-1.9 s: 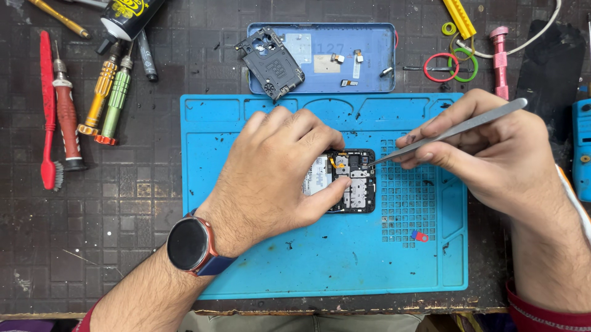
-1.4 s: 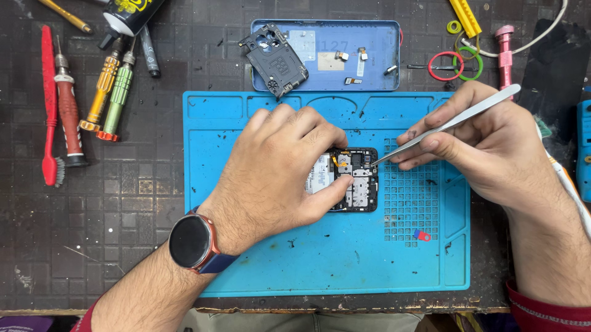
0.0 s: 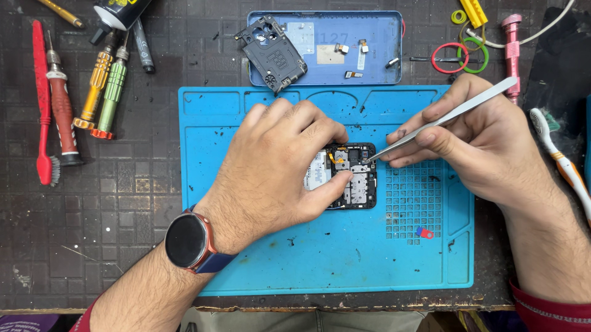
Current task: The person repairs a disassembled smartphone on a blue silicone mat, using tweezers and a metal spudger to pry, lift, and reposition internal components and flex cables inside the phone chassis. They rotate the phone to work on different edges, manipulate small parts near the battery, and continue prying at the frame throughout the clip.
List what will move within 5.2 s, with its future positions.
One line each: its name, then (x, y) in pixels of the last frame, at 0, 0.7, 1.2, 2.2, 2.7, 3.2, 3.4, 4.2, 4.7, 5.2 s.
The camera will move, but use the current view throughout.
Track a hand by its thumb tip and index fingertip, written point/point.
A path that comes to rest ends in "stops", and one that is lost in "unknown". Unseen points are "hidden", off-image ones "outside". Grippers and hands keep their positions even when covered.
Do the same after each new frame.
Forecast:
metal tweezers: (442, 120) (463, 147) (455, 133) (445, 121) (447, 123) (472, 105) (489, 64) (488, 70) (477, 114) (439, 136)
small camera module with flex connector: (365, 156) (365, 156) (365, 156) (366, 157) (366, 158) (380, 130) (392, 65) (371, 63) stops
left hand: (345, 179)/(336, 145) (345, 180)/(336, 144) (345, 180)/(334, 146) (345, 179)/(336, 145) (345, 180)/(336, 144) (343, 179)/(335, 143) (343, 179)/(335, 143) (348, 188)/(337, 144) (332, 229)/(332, 142) (334, 229)/(332, 144)
right hand: (427, 129)/(432, 117) (424, 157)/(451, 144) (422, 144)/(441, 126) (423, 132)/(431, 120) (425, 136)/(428, 122) (454, 110)/(463, 98) (471, 61)/(491, 59) (480, 75)/(501, 67) (451, 119)/(479, 100) (411, 144)/(439, 123)

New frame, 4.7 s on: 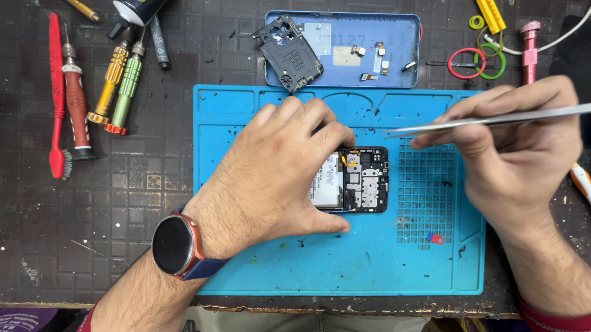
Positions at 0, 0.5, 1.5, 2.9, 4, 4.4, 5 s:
metal tweezers: (491, 121) (451, 141) (478, 145) (464, 147) (475, 155) (467, 147) (463, 144)
opened black smartphone chassis: (333, 180) (334, 181) (351, 198) (349, 199) (350, 191) (351, 195) (352, 196)
left hand: (340, 232)/(343, 144) (342, 232)/(342, 146) (362, 243)/(356, 159) (359, 242)/(356, 158) (365, 234)/(355, 150) (361, 240)/(357, 156) (361, 239)/(358, 159)
right hand: (465, 125)/(493, 107) (421, 148)/(452, 128) (441, 152)/(475, 132) (428, 148)/(459, 148) (431, 157)/(458, 150) (433, 157)/(451, 153) (435, 153)/(442, 143)

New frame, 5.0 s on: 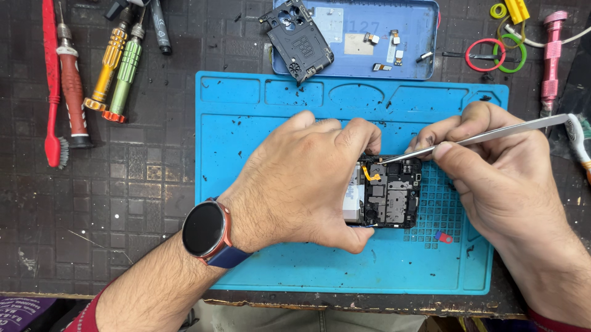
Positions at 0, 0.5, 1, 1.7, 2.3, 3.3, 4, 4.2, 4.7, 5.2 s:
metal tweezers: (474, 140) (472, 140) (473, 141) (472, 140) (469, 140) (498, 138) (484, 167) (483, 169) (481, 149) (482, 154)
left hand: (365, 235)/(365, 153) (364, 238)/(366, 155) (363, 238)/(368, 156) (365, 236)/(367, 157) (393, 206)/(375, 158) (376, 157)/(362, 149) (373, 158)/(359, 150) (374, 155)/(360, 148) (372, 156)/(361, 149) (369, 153)/(357, 145)
right hand: (444, 149)/(452, 139) (444, 148)/(453, 134) (444, 148)/(452, 140) (452, 144)/(457, 136) (450, 144)/(455, 138) (497, 148)/(500, 132) (445, 164)/(483, 143) (438, 163)/(480, 145) (437, 158)/(459, 154) (446, 175)/(460, 165)

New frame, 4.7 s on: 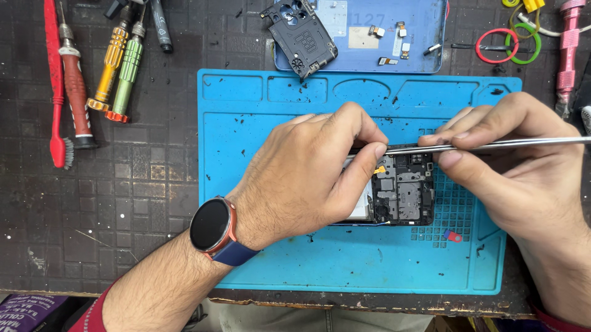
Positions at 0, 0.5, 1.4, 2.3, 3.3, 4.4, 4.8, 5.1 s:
metal tweezers: (491, 145) (493, 150) (488, 157) (485, 151) (487, 147) (483, 134) (484, 160) (521, 105)
opened black smartphone chassis: (364, 186) (363, 185) (365, 184) (362, 184) (364, 185) (367, 206) (366, 203) (366, 200)
right hand: (445, 154)/(468, 150) (455, 172)/(470, 161) (447, 157)/(482, 149) (437, 158)/(461, 149) (446, 151)/(470, 142) (454, 156)/(462, 142) (474, 176)/(480, 165) (520, 110)/(524, 115)

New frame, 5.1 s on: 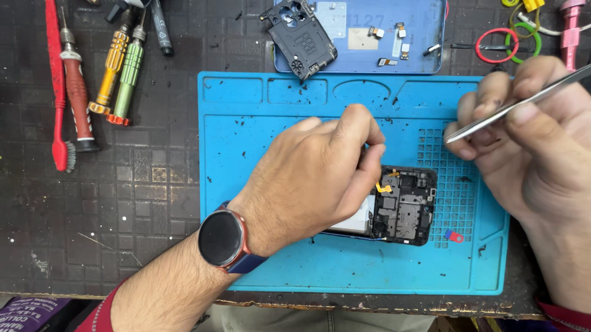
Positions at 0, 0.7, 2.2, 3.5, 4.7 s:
metal tweezers: (522, 104) (528, 100) (542, 143) (497, 147) (494, 153)
opened black smartphone chassis: (368, 201) (357, 181) (373, 197) (364, 184) (365, 187)
left hand: (386, 150)/(370, 138) (379, 225)/(366, 144) (360, 225)/(381, 172) (361, 219)/(366, 158) (363, 223)/(368, 159)
right hand: (522, 110)/(525, 114) (488, 118)/(502, 99) (484, 164)/(496, 147) (462, 159)/(464, 154) (443, 167)/(454, 162)

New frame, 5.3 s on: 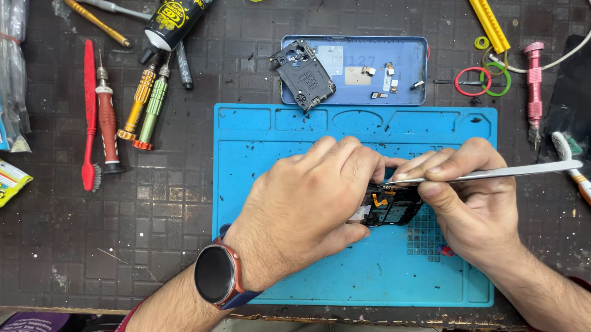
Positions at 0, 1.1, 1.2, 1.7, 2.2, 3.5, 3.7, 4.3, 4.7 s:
metal tweezers: (484, 173) (469, 158) (470, 157) (482, 162) (501, 206) (471, 248) (475, 261) (475, 227) (472, 232)
opened black smartphone chassis: (366, 205) (361, 201) (362, 200) (358, 198) (358, 196) (381, 195) (390, 195) (404, 204) (406, 203)
left hand: (361, 233)/(370, 176) (360, 232)/(362, 170) (360, 233)/(362, 171) (355, 227)/(355, 169) (357, 226)/(354, 169) (376, 190)/(375, 171) (369, 190)/(375, 171) (385, 196)/(379, 184) (387, 192)/(384, 179)
right hand: (428, 186)/(441, 184) (439, 165)/(437, 167) (444, 166)/(440, 160) (456, 168)/(456, 168) (434, 189)/(458, 182) (413, 189)/(427, 170) (411, 195)/(432, 189) (420, 201)/(441, 195) (421, 203)/(443, 197)

